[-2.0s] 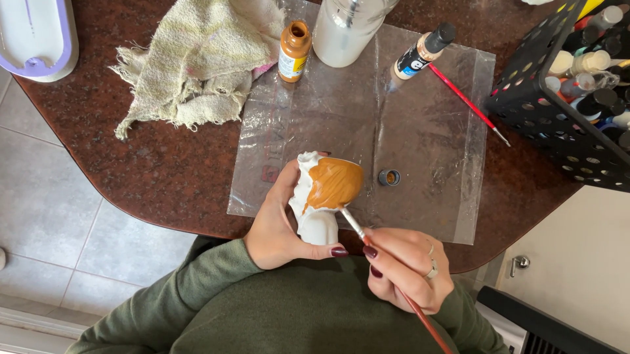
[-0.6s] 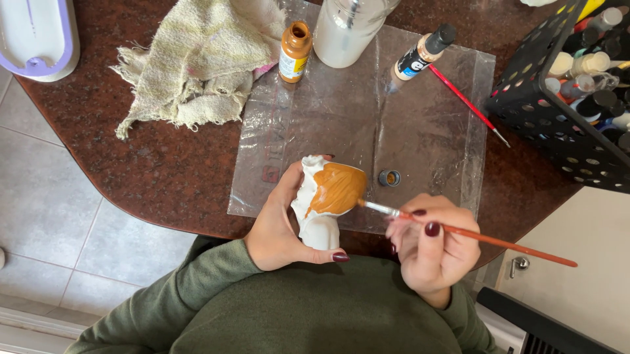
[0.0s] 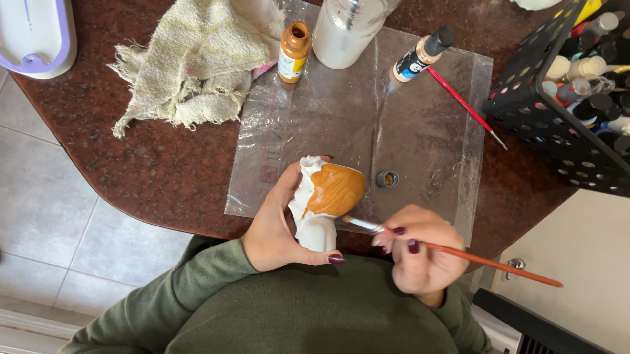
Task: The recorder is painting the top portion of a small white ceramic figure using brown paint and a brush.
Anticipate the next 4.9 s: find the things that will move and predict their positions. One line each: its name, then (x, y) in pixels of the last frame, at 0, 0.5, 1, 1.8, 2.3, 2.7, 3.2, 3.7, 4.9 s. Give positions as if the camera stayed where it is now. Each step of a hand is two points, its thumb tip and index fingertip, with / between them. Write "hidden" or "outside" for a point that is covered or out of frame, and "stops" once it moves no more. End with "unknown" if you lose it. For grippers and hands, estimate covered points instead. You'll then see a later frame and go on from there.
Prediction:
white ceramic figure with brown-painted top: (326, 201) (326, 202) (327, 206) (312, 226) (306, 223) (327, 198) stops
long orange-handled paintbrush: (454, 252) (459, 250) (447, 288) (513, 279) (502, 262) (461, 262) (452, 262) (515, 230) (504, 214)
left hand: (336, 259)/(326, 161) (338, 261)/(327, 161) (342, 263)/(327, 161) (291, 296)/(337, 183) (282, 291)/(342, 189) (332, 256)/(332, 168) (335, 256)/(334, 170) (339, 248)/(327, 164) (343, 253)/(330, 164)
right hand: (415, 238)/(408, 224) (424, 236)/(416, 224) (404, 262)/(405, 249) (492, 266)/(494, 253) (494, 250)/(492, 239) (423, 247)/(419, 235) (414, 243)/(410, 231) (460, 212)/(466, 209) (457, 191)/(451, 187)

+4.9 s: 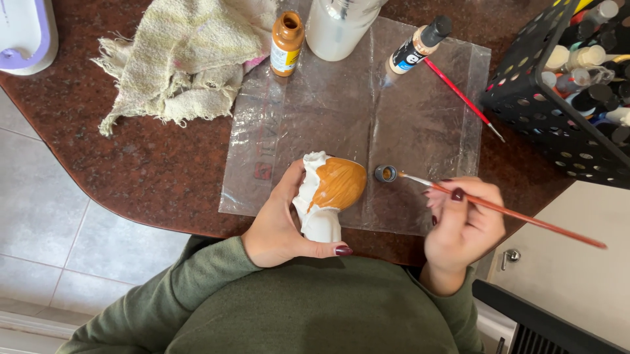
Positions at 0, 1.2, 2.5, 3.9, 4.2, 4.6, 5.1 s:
long orange-handled paintbrush: (502, 210) (435, 278) (426, 280) (428, 280) (430, 282) stops
right hand: (454, 188)/(448, 184) (385, 243)/(391, 235) (373, 248)/(377, 237) (379, 246)/(385, 239) (380, 246)/(385, 239) stops

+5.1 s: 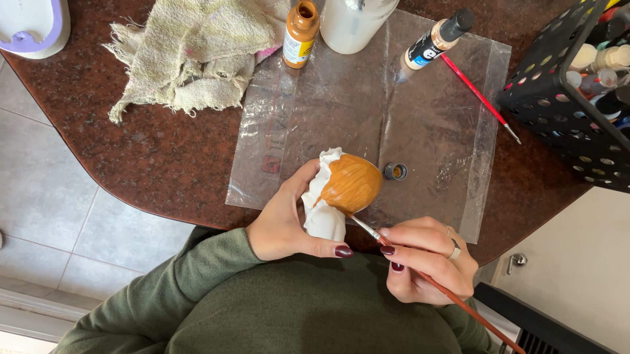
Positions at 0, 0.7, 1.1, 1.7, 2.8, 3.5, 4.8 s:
left hand: (341, 253)/(344, 165) (337, 250)/(342, 164) (338, 248)/(341, 164) (344, 252)/(340, 161) (350, 258)/(341, 161) stops
right hand: (392, 247)/(396, 242) (391, 248)/(394, 242) (396, 248)/(401, 240) (396, 250)/(400, 241) (401, 258)/(409, 251) (397, 261)/(404, 252) (388, 261)/(394, 253)

